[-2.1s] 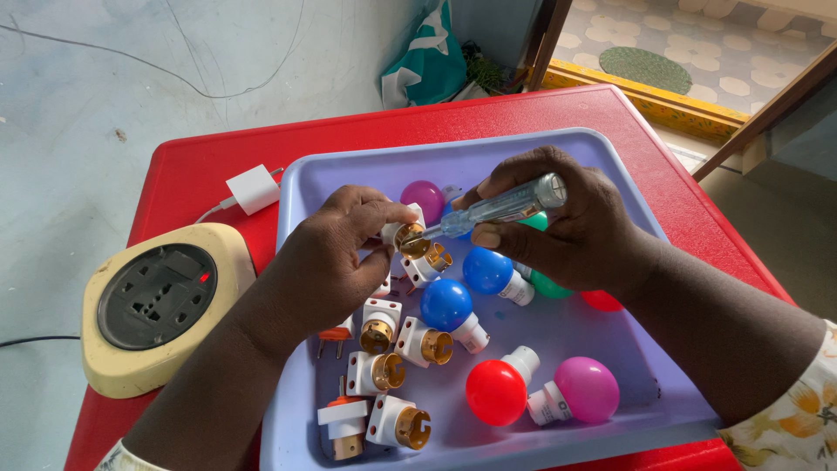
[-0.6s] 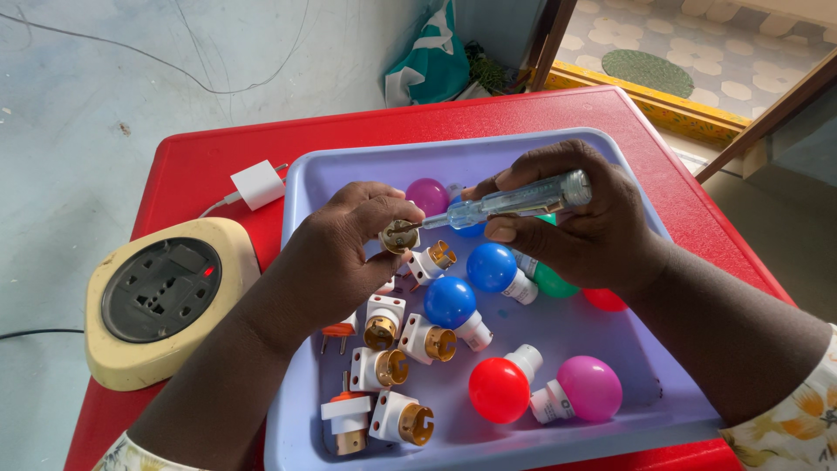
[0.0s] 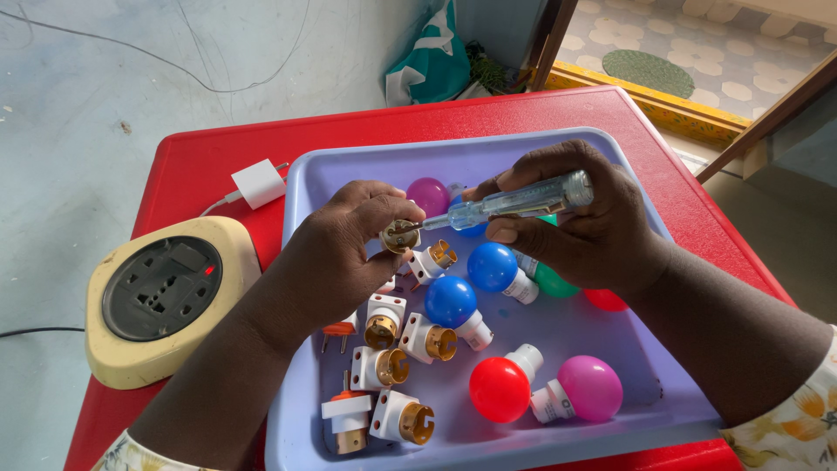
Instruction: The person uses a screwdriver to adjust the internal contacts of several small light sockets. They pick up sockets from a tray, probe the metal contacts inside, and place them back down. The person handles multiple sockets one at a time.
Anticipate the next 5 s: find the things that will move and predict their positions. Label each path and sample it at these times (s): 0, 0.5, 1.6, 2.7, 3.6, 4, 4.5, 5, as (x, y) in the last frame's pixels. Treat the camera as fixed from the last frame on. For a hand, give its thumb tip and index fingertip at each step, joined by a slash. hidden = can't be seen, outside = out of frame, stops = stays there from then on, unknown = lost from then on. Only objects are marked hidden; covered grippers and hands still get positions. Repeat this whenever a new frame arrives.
clear blue tester screwdriver: (510, 204) (517, 204) (522, 217) (516, 225) (515, 237) (515, 236) (513, 242) (511, 242)
right hand: (504, 235)/(511, 185) (507, 233)/(523, 181) (502, 245)/(517, 195) (497, 251)/(509, 203) (493, 265)/(507, 210) (494, 262)/(506, 209) (492, 277)/(504, 216) (489, 279)/(500, 220)

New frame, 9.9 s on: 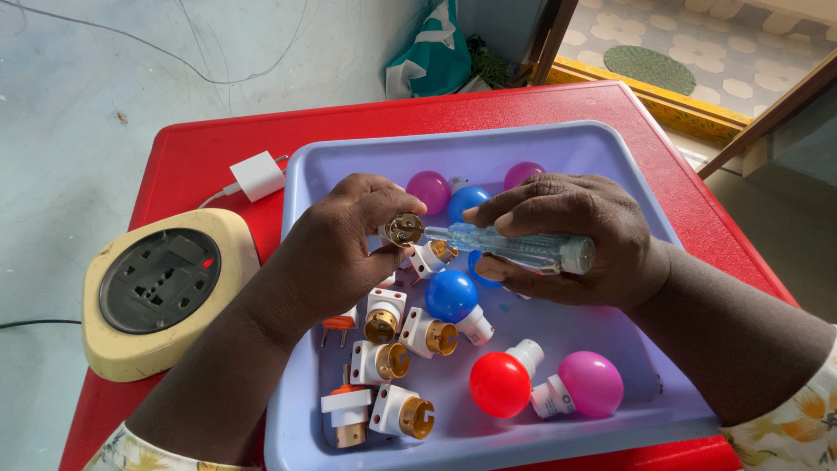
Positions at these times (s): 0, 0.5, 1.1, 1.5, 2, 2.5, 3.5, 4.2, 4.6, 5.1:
clear blue tester screwdriver: (510, 246) (523, 238) (516, 238) (498, 238) (488, 239) (476, 243) stops
white and brass light socket: hidden hidden hidden hidden hidden hidden (369, 211) (369, 211) (374, 220) (379, 231)
left hand: (410, 254)/(420, 208) (413, 254)/(420, 208) (414, 251)/(422, 204) (408, 261)/(417, 213) (402, 261)/(408, 206) (402, 251)/(394, 195) (368, 235)/(361, 207) (406, 251)/(378, 232) (371, 246)/(374, 225) (366, 246)/(372, 211)
right hand: (489, 280)/(504, 221) (499, 267)/(519, 212) (492, 266)/(508, 211) (478, 269)/(493, 217) (475, 272)/(481, 222) (467, 276)/(472, 229) (472, 276)/(477, 226) stops

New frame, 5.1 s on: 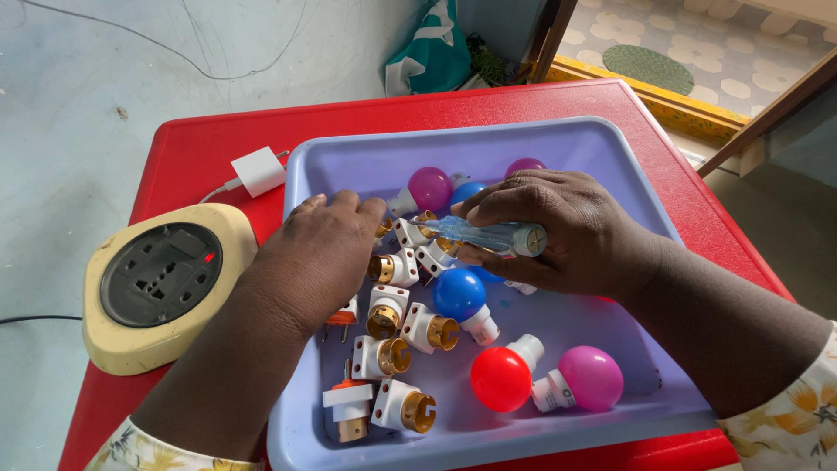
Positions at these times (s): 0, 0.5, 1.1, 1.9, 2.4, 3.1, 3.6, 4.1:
clear blue tester screwdriver: (481, 234) (485, 232) (491, 236) (539, 160) (550, 140) (544, 170) (534, 181) (511, 177)
white and brass light socket: (379, 228) (385, 219) (387, 222) (408, 199) (421, 186) (421, 185) (421, 185) (406, 187)
left hand: (366, 242)/(372, 207) (365, 223)/(383, 181) (392, 246)/(382, 191) (420, 229)/(425, 174) (439, 213)/(437, 163) (436, 216)/(434, 162) (421, 216)/(433, 159) (402, 218)/(417, 162)
right hand: (472, 271)/(480, 216) (480, 267)/(483, 214) (480, 274)/(491, 218) (500, 191)/(528, 124) (542, 155)/(557, 109) (528, 194)/(533, 143) (518, 207)/(510, 156) (496, 204)/(499, 153)

